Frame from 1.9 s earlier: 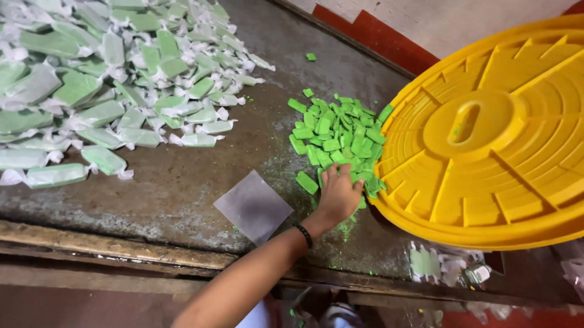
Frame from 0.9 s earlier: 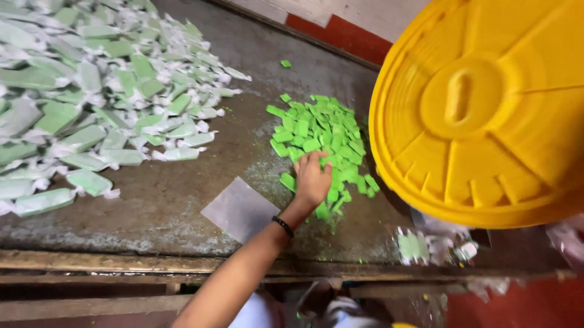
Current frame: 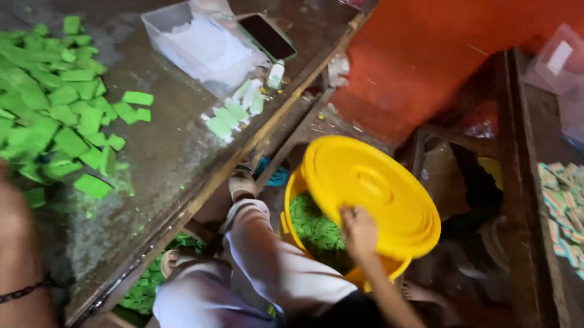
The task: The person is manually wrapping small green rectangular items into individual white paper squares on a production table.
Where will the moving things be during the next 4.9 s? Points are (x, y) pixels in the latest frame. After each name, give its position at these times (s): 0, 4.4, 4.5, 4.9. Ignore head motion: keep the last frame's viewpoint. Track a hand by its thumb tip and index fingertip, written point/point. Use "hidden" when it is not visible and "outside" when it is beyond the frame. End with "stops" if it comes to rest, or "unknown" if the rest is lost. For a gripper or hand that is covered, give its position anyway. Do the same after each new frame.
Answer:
white paper square: hidden (7, 305) outside outside
left hand: outside/(11, 159) (1, 300)/outside outside outside

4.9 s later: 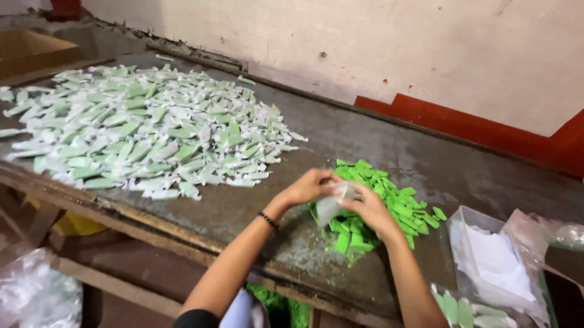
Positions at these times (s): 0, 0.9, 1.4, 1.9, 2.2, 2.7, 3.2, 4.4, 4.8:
white paper square: (334, 202) (313, 169) (330, 174) (338, 177) (339, 178) (338, 174) (340, 183) (347, 178) (347, 178)
green rectangular candy: hidden (325, 191) (357, 169) (342, 182) (342, 183) (339, 175) (341, 183) (346, 178) (347, 181)
left hand: (341, 193)/(346, 183) (308, 164)/(308, 164) (326, 171)/(326, 171) (338, 177)/(336, 176) (338, 183)/(333, 182) (338, 179)/(334, 180) (337, 192)/(333, 192) (339, 173)/(340, 171) (343, 185)/(343, 179)
right hand: (334, 200)/(341, 182) (332, 194)/(327, 190) (368, 171)/(369, 163) (351, 179)/(350, 181) (344, 181)/(344, 188) (347, 183)/(346, 188) (346, 184)/(346, 181) (351, 185)/(353, 177) (349, 188)/(350, 182)

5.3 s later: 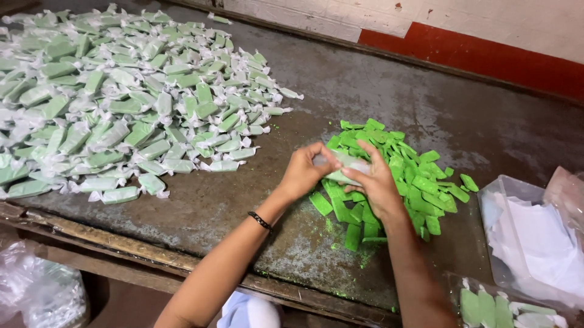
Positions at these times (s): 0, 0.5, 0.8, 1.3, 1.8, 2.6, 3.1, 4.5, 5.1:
white paper square: (345, 167) (344, 169) (351, 161) (363, 165) (226, 9) hidden hidden hidden hidden
green rectangular candy: (345, 167) (346, 169) (351, 161) (363, 165) (226, 9) hidden hidden hidden hidden
stack of white paper squares: hidden hidden hidden hidden hidden (540, 262) (541, 267) (304, 257) (304, 257)
left hand: (343, 167)/(340, 162) (344, 180)/(343, 172) (340, 168)/(343, 149) (346, 175)/(346, 177) (276, 118)/(253, 95) (285, 137)/(283, 125) (291, 137)/(295, 131) (286, 130)/(292, 126) (290, 135)/(295, 131)
right hand: (344, 171)/(359, 143) (351, 169)/(352, 164) (367, 159)/(362, 156) (382, 149)/(388, 150) (422, 148)/(421, 149) (544, 260)/(550, 213) (516, 263)/(530, 233) (521, 214)/(510, 206) (536, 227)/(541, 229)

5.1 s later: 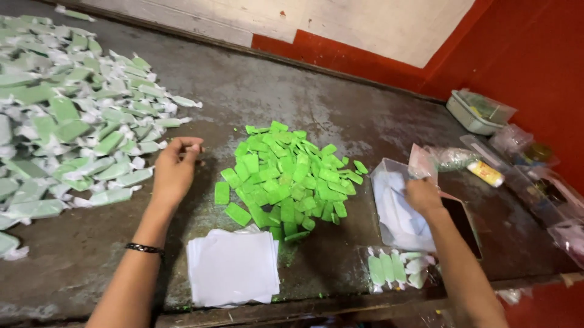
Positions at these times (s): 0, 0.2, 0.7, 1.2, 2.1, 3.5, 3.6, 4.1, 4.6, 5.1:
small bunch of white paper squares: (403, 196) (426, 154) (235, 269) hidden hidden hidden hidden hidden hidden hidden
white paper square: hidden hidden hidden (231, 253) (261, 192) (266, 183) (267, 182) (265, 182) (275, 173) (273, 176)
green rectangular candy: hidden hidden hidden (298, 171) (268, 181) (266, 184) (267, 183) (264, 182) (275, 173) (270, 179)
left hand: (196, 146)/(200, 142) (198, 145)/(203, 142) (238, 214)/(235, 198) (232, 240)/(225, 222) (257, 178)/(258, 167) (258, 177)/(255, 159) (256, 176)/(252, 154) (259, 176)/(255, 156) (234, 161)/(228, 130) (267, 180)/(264, 175)
right hand: (403, 191)/(407, 191) (425, 173)/(442, 182) (251, 249)/(248, 269) (296, 178)/(296, 166) (269, 186)/(268, 180) (277, 186)/(275, 178) (279, 182)/(279, 178) (274, 182)/(273, 182) (287, 173)/(285, 173) (268, 206)/(291, 163)

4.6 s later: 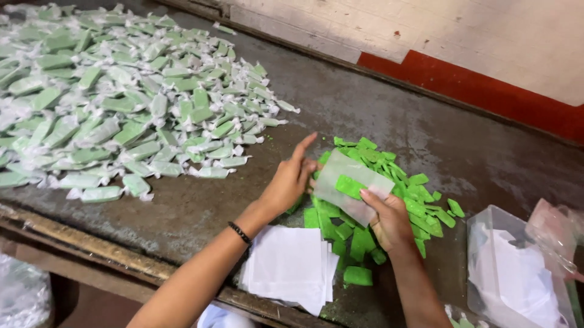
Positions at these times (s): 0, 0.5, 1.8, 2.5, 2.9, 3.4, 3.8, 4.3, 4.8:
white paper square: hidden hidden hidden (289, 260) (300, 226) (322, 213) (344, 192) (344, 194) (350, 192)
green rectangular candy: hidden hidden hidden hidden (363, 213) (329, 210) (347, 194) stops
left hand: (313, 165)/(315, 135) (341, 191)/(339, 185) (342, 196)/(347, 193) (298, 200)/(295, 188) (303, 214)/(298, 202) (322, 200)/(328, 187) (341, 198)/(340, 169) (340, 189)/(339, 183) (340, 193)/(334, 189)
right hand: (363, 189)/(362, 190) (335, 216)/(370, 179) (374, 196)/(380, 196) (354, 237)/(357, 213) (357, 222)/(358, 205) (335, 209)/(339, 200) (354, 196)/(375, 171) (353, 194)/(354, 195) (362, 193)/(354, 185)

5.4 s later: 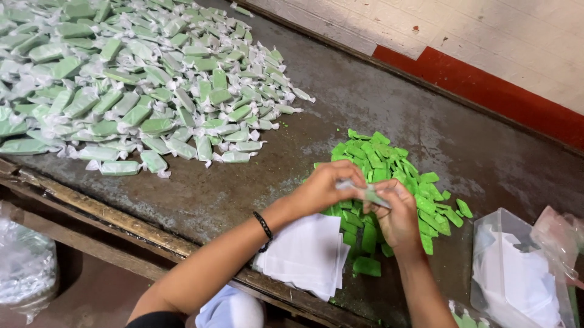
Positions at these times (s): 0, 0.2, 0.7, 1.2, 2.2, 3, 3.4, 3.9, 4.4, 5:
white paper square: (367, 193) (365, 183) (372, 184) (333, 52) hidden hidden hidden hidden hidden hidden
green rectangular candy: (369, 194) (365, 183) (372, 184) (334, 56) hidden hidden hidden hidden hidden hidden
white paper square: hidden hidden hidden (303, 244) (344, 204) (356, 189) (364, 190) (364, 203) (371, 190) (374, 203)
green rectangular candy: hidden hidden hidden hidden (347, 203) (356, 187) (362, 188) (366, 202) (372, 189) (374, 203)
left hand: (360, 198)/(365, 188) (360, 188)/(361, 178) (356, 178)/(353, 192) (313, 125)/(301, 97) (340, 180)/(337, 181) (340, 173)/(346, 144) (360, 195)/(354, 189) (360, 204)/(363, 197) (360, 193)/(362, 191) (360, 209)/(360, 206)
right hand: (379, 191)/(377, 188) (383, 189)/(384, 185) (393, 184)/(396, 187) (376, 188)/(369, 190) (355, 210)/(358, 203) (368, 187)/(369, 184) (369, 193)/(364, 191) (381, 197)/(377, 195) (389, 190)/(395, 192) (385, 190)/(395, 193)

